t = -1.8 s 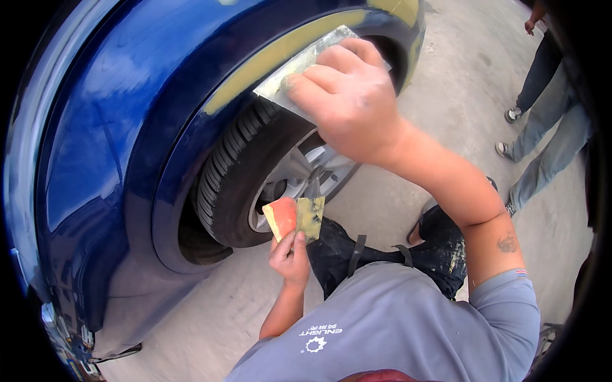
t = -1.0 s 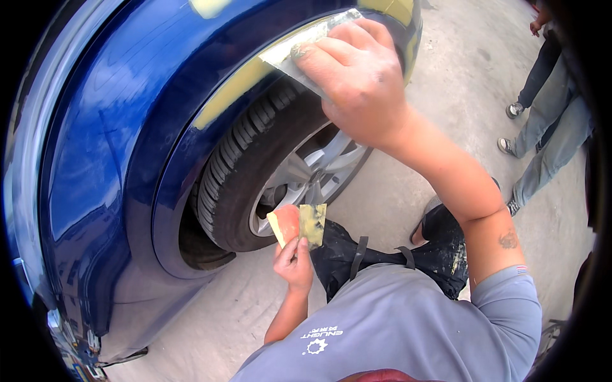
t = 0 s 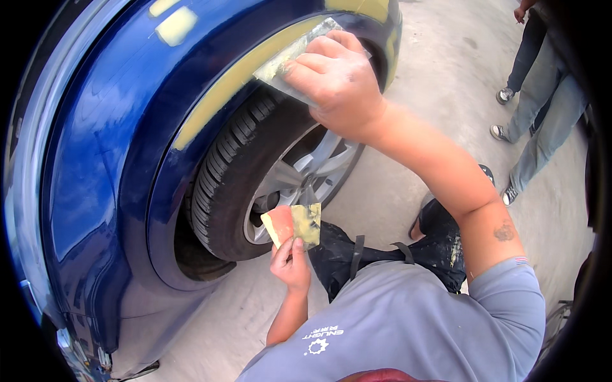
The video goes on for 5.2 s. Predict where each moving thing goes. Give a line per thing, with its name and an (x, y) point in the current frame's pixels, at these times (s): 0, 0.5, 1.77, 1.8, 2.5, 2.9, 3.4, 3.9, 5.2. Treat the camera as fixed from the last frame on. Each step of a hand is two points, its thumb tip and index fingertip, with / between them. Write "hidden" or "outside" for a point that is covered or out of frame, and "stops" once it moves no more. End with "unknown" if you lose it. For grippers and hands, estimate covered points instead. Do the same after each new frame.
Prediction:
wide metal putty scraper: (298, 61) (336, 217) (254, 147) (272, 175) (323, 227) (330, 213) (312, 47) (315, 46) (332, 42)
putty-smeared dark metal scraper: (306, 224) (299, 206) (270, 236) (266, 230) (293, 224) (307, 223) (304, 235) (312, 229) (308, 233)
orange plastic spreader: (278, 224) (264, 188) (240, 239) (234, 235) (268, 226) (288, 225) (278, 234) (288, 226) (286, 231)
left hand: (300, 240)/(296, 235) (279, 225)/(277, 212) (263, 250)/(261, 245) (261, 249)/(260, 243) (294, 247)/(284, 240) (300, 247)/(294, 240) (295, 250)/(291, 246) (303, 245)/(297, 241) (301, 246)/(297, 241)
right hand: (311, 78)/(292, 72) (357, 209)/(327, 194) (273, 154)/(258, 146) (281, 167)/(271, 162) (315, 210)/(305, 211) (326, 196)/(316, 191) (333, 64)/(309, 49) (335, 63)/(313, 51) (345, 63)/(326, 51)

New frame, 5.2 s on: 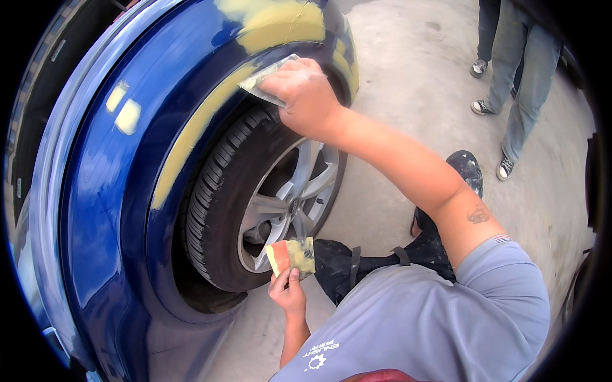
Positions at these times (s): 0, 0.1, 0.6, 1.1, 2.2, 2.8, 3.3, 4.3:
wide metal putty scraper: (268, 79) (269, 102) (355, 217) (377, 176) (396, 212) (426, 200) (414, 208) (389, 223)
putty-smeared dark metal scraper: (300, 256) (301, 255) (325, 231) (314, 228) (342, 185) (378, 189) (367, 202) (330, 221)
orange plastic spreader: (278, 258) (279, 256) (298, 215) (287, 222) (320, 196) (375, 159) (370, 171) (331, 193)
left hand: (295, 269)/(291, 266) (297, 268)/(293, 264) (307, 239)/(307, 233) (301, 241)/(302, 236) (340, 205)/(334, 196) (396, 207)/(383, 190) (389, 224)/(382, 206) (348, 242)/(344, 227)
right hand: (285, 95)/(264, 90) (295, 103)/(276, 95) (364, 231)/(339, 214) (373, 173)/(368, 159) (406, 189)/(399, 190) (444, 180)/(431, 178) (423, 185)/(414, 188) (385, 208)/(384, 208)

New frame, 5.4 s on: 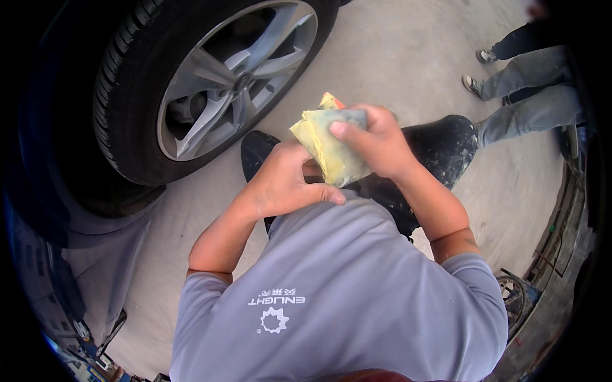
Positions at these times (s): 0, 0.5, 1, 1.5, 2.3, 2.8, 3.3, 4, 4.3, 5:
wide metal putty scraper: (335, 145) (342, 116) (322, 137) (327, 165) (331, 133) (320, 145) (427, 90) (430, 66) (427, 92) hidden
putty-smeared dark metal scraper: (306, 134) (319, 83) (326, 77) (314, 97) (294, 125) (315, 117) (334, 109) (398, 49) (473, 53) hidden
orange plastic spreader: (331, 104) (306, 96) (327, 99) (345, 102) (291, 92) (318, 92) (313, 83) (376, 33) (447, 22) hidden
left hand: (344, 197)/(341, 148) (333, 198)/(332, 124) (308, 149)/(309, 110) (290, 120)/(307, 111) (289, 154)/(298, 133) (308, 153)/(316, 130) (322, 119)/(321, 110) (397, 56)/(390, 60) (470, 56)/(459, 52) unknown
right hand: (331, 126)/(327, 125) (356, 87)/(342, 90) (323, 102)/(310, 106) (313, 145)/(309, 143) (348, 102)/(329, 103) (340, 115)/(320, 115) (456, 101)/(441, 85) (431, 65)/(429, 67) (416, 89)/(416, 88) unknown

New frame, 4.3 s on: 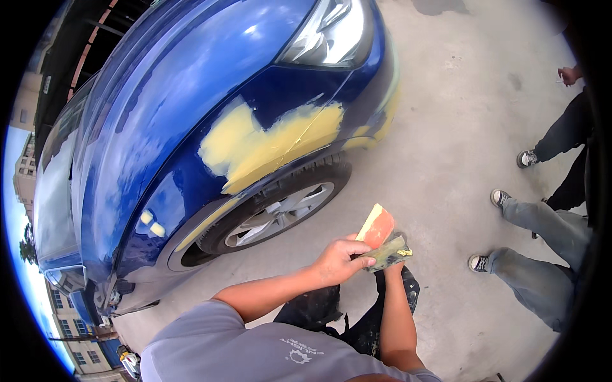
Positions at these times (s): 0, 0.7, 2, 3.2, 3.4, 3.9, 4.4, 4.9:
wide metal putty scraper: (397, 244) (357, 369) hidden hidden hidden hidden hidden hidden
putty-smeared dark metal scraper: (385, 254) outside hidden hidden hidden hidden hidden hidden
orange plastic spreader: (376, 227) (203, 354) hidden hidden hidden hidden hidden hidden
left hand: (371, 260)/(371, 254) outside unknown
right hand: (387, 243)/(390, 240) (321, 375)/(330, 369) unknown

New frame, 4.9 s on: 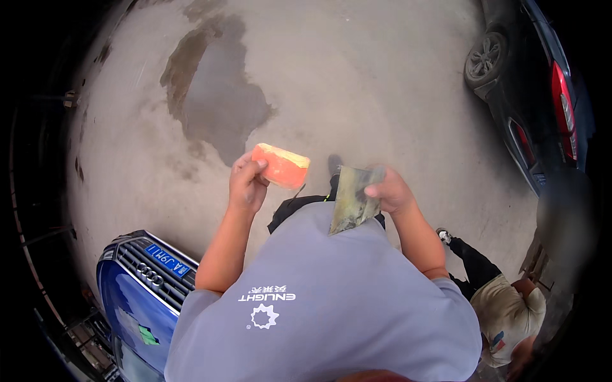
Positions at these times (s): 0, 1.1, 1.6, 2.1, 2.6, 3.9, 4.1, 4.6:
wide metal putty scraper: (355, 198) outside outside outside outside outside outside outside
orange plastic spreader: (281, 166) outside outside outside outside outside outside outside
left hand: (260, 158)/(269, 149) outside outside outside outside outside outside outside
right hand: (368, 188)/(356, 180) outside outside outside outside outside outside outside

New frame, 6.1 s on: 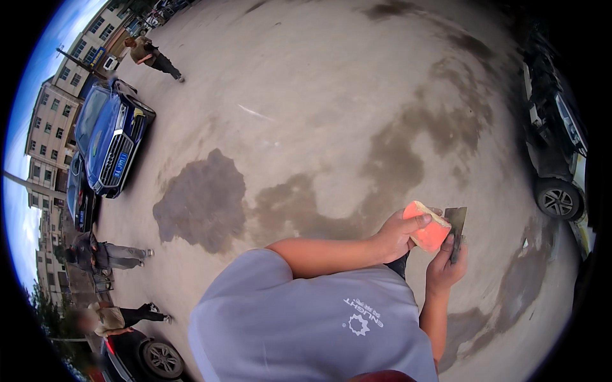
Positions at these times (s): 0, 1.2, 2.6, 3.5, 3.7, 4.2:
wide metal putty scraper: (455, 231) (522, 69) (506, 19) (507, 21) (497, 13) (501, 14)
orange plastic spreader: (427, 227) (518, 63) (503, 21) (496, 16) stops
left hand: (426, 208)/(437, 206) (519, 65)/(517, 58) (505, 23)/(499, 17) (498, 21)/(493, 10) (499, 19)/(498, 13) (499, 20)/(500, 15)
right hand: (448, 242)/(448, 241) (527, 84)/(526, 74) (514, 29)/(511, 24) (513, 28)/(510, 21) (506, 24)/(502, 17) (511, 25)/(507, 18)

